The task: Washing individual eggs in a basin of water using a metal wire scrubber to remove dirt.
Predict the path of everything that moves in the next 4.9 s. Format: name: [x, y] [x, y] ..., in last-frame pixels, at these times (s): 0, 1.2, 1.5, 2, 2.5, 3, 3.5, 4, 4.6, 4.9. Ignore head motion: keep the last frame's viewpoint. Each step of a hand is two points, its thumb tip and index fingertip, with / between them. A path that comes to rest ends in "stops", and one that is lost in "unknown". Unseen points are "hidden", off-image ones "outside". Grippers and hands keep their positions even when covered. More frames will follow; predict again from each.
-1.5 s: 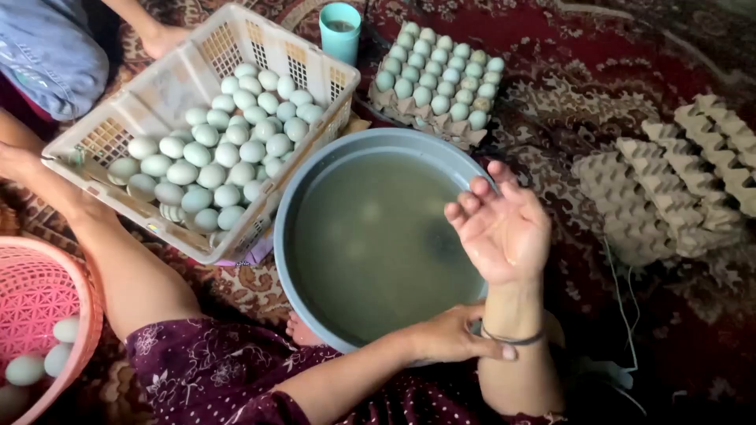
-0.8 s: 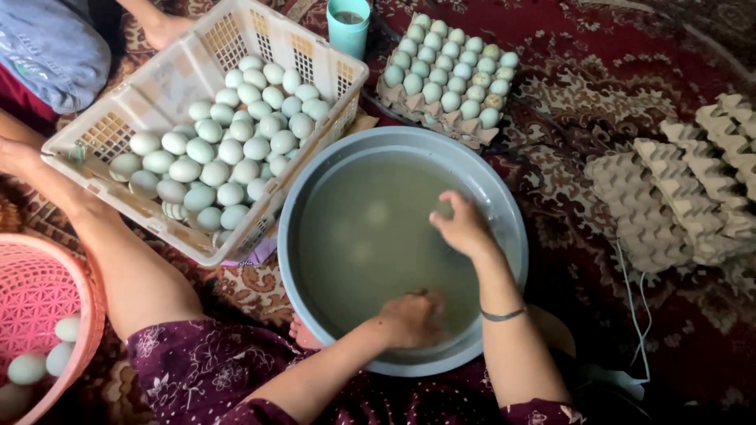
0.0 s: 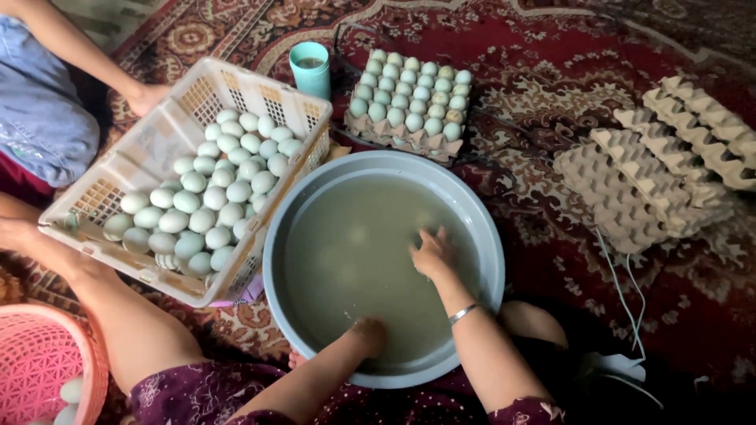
pale blue-green egg: hidden [385, 233] [393, 245] [388, 244] [383, 242] [392, 247] [385, 250] hidden hidden hidden
metal wire scrubber: hidden [422, 217] [401, 208] [393, 225] [397, 223] [407, 208] [396, 220] [390, 234] [388, 233] [393, 227]
left hand: [379, 346]/[373, 343] [378, 217]/[394, 228] [384, 227]/[395, 233] [373, 222]/[394, 228] [381, 230]/[389, 232] [382, 229]/[392, 232] [383, 231]/[394, 220] [375, 233]/[390, 231] [377, 240]/[392, 238] [381, 238]/[392, 237]
right hand: [412, 245]/[421, 232] [412, 218]/[447, 224] [386, 211]/[402, 208] [376, 237]/[396, 218] [381, 233]/[392, 218] [393, 208]/[406, 217] [386, 227]/[395, 213] [377, 246]/[397, 219] [371, 244]/[393, 218] [371, 234]/[398, 212]

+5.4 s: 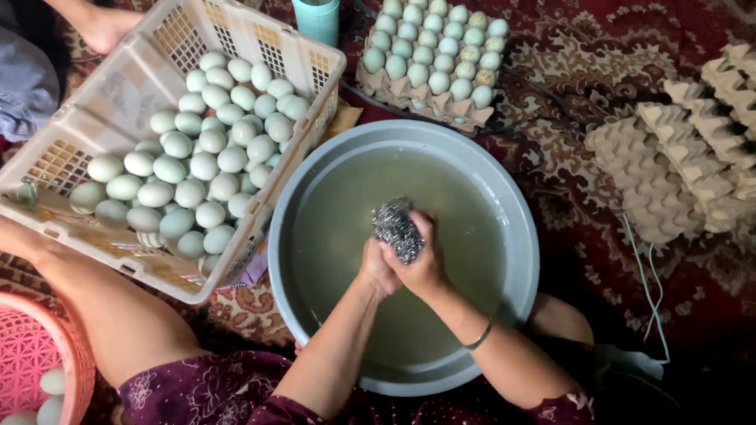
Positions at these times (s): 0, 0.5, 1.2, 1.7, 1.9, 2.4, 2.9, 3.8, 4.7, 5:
metal wire scrubber: [398, 229] [424, 205] [413, 203] [410, 212] [419, 209] [431, 198] [428, 197] [431, 196] [423, 202] [430, 199]
left hand: [394, 224]/[407, 225] [391, 220]/[400, 223] [399, 221]/[403, 223] [397, 210]/[410, 205] [404, 223]/[401, 220] [407, 215]/[409, 217] [407, 211]/[409, 213] [409, 213]/[414, 214] [390, 213]/[399, 227] [377, 214]/[401, 224]
right hand: [381, 243]/[411, 209] [408, 218]/[415, 207] [400, 220]/[417, 201] [400, 227]/[409, 208] [403, 225]/[408, 207] [417, 211]/[432, 195] [413, 206]/[418, 196] [418, 207]/[431, 192] [415, 225]/[435, 188] [419, 204]/[453, 201]

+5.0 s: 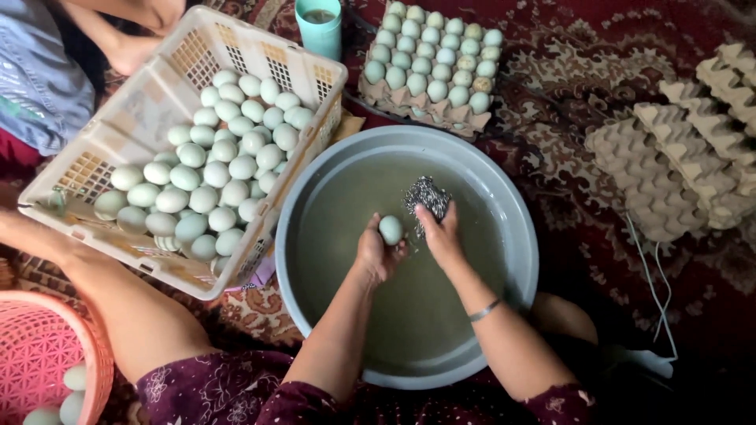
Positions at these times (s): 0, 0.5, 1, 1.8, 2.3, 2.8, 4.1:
pale blue-green egg: [390, 229] hidden hidden [392, 230] [400, 235] [398, 231] [409, 236]
metal wire scrubber: [428, 199] [402, 215] [402, 215] [407, 210] [423, 202] [421, 198] [430, 195]
left hand: [377, 215]/[400, 225] [389, 219]/[408, 225] [391, 216]/[405, 220] [389, 217]/[403, 221] [392, 222]/[405, 225] [386, 217]/[401, 219] [399, 216]/[402, 218]
right hand: [416, 204]/[451, 202] [384, 229]/[409, 203] [381, 229]/[417, 200] [387, 223]/[419, 198] [405, 211]/[428, 200] [407, 207]/[430, 198] [413, 207]/[447, 188]

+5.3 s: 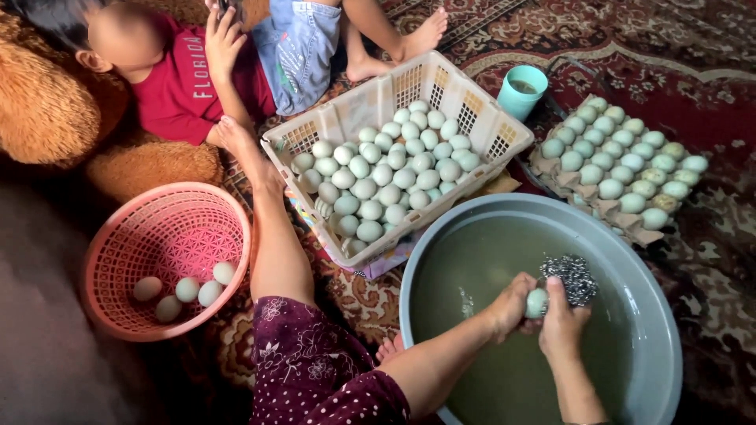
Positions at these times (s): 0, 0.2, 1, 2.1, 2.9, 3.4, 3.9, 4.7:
pale blue-green egg: [536, 303] [534, 304] [526, 308] [524, 311] [527, 299] [519, 300] [521, 303] [524, 308]
metal wire scrubber: [568, 280] [544, 282] [558, 279] [564, 279] [541, 284] [547, 279] [526, 284] [561, 279]
right hand: [554, 280]/[561, 279] [524, 289]/[553, 282] [543, 283]/[539, 302] [548, 283]/[565, 278] [535, 306]/[553, 278] [535, 283]/[559, 279] [508, 290]/[547, 274] [553, 283]/[571, 286]

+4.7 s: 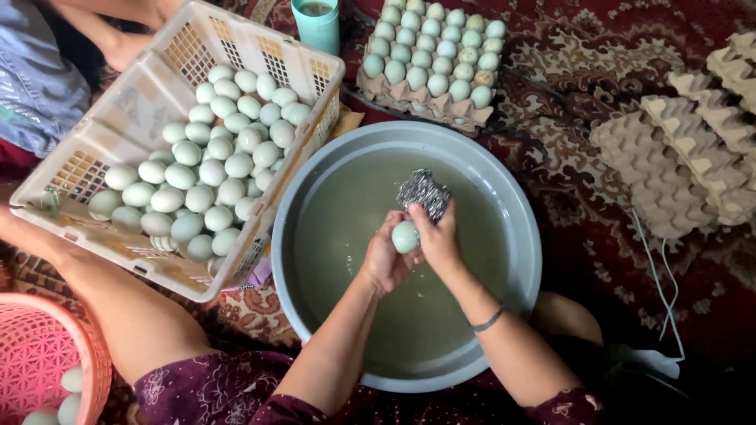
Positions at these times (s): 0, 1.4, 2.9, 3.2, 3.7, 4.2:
metal wire scrubber: [424, 195] [422, 191] [404, 212] [414, 205] [410, 198] [400, 215]
left hand: [399, 212]/[411, 220] [397, 209]/[407, 216] [376, 205]/[402, 214] [388, 212]/[403, 221] [385, 210]/[404, 220] [387, 224]/[405, 226]
right hand: [417, 203]/[436, 195] [410, 201]/[427, 189] [388, 228]/[420, 199] [395, 220]/[414, 207] [394, 204]/[417, 195] [381, 228]/[412, 199]

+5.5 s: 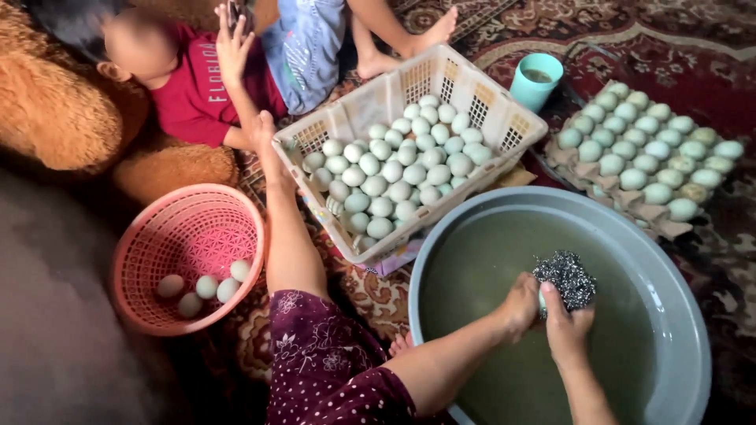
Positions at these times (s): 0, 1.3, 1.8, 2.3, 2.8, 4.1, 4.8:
left hand: [531, 282]/[540, 288] [527, 283]/[537, 288] [525, 279]/[538, 285] [527, 280]/[539, 287] [527, 284]/[537, 288] [522, 284]/[532, 291] [549, 275]/[553, 286]
right hand: [549, 284]/[556, 276] [545, 284]/[560, 271] [544, 287]/[558, 272] [544, 286]/[550, 273] [545, 286]/[553, 273] [539, 287]/[555, 272] [532, 292]/[564, 277]

